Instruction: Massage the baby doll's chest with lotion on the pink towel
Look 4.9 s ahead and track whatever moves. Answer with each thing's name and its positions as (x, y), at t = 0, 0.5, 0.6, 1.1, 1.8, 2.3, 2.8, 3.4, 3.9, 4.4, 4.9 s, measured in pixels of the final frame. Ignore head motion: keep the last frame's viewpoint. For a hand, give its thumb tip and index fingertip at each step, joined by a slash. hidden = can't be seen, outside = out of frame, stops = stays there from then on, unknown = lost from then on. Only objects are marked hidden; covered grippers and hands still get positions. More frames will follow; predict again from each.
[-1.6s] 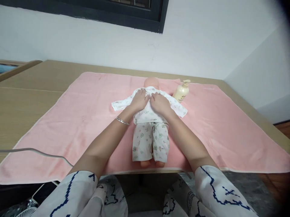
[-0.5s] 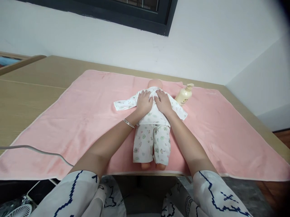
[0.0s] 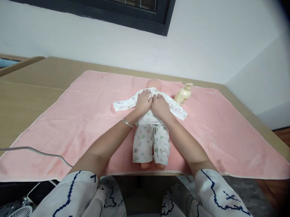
left hand: (151, 98)/(150, 91) (151, 97)/(149, 92) (151, 97)/(149, 94) (151, 96)/(149, 92) (152, 99)/(151, 99) (150, 96)/(149, 93) (151, 96)/(150, 93) (152, 98)/(151, 97) stops

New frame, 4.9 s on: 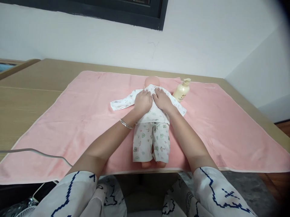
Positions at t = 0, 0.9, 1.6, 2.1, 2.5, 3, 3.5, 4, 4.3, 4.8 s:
left hand: (150, 96)/(151, 94) (148, 96)/(148, 91) (143, 93)/(144, 89) (148, 122)/(152, 112) (146, 118)/(149, 120) (148, 119)/(149, 121) (146, 120)/(148, 121) (147, 121)/(149, 123) (151, 123)/(146, 128) (153, 124)/(147, 128)
right hand: (153, 94)/(154, 89) (152, 96)/(152, 94) (148, 96)/(148, 89) (154, 116)/(151, 108) (159, 120)/(155, 119) (159, 121)/(155, 120) (159, 122)/(156, 121) (158, 123)/(157, 124) (160, 125)/(158, 128) (157, 127)/(159, 128)

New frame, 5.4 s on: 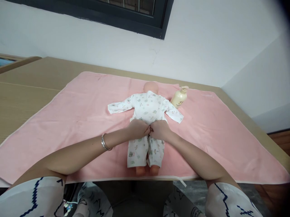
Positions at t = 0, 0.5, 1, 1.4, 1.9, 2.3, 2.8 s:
left hand: (149, 128)/(141, 134) (150, 124)/(148, 126) (151, 120)/(149, 119) (161, 91)/(163, 101) (174, 74)/(179, 82) (144, 74)/(150, 73) (137, 84)/(143, 82)
right hand: (151, 130)/(153, 133) (149, 131)/(152, 129) (150, 120)/(151, 127) (164, 96)/(161, 101) (182, 89)/(178, 88) (153, 94)/(151, 85) (142, 130)/(137, 121)

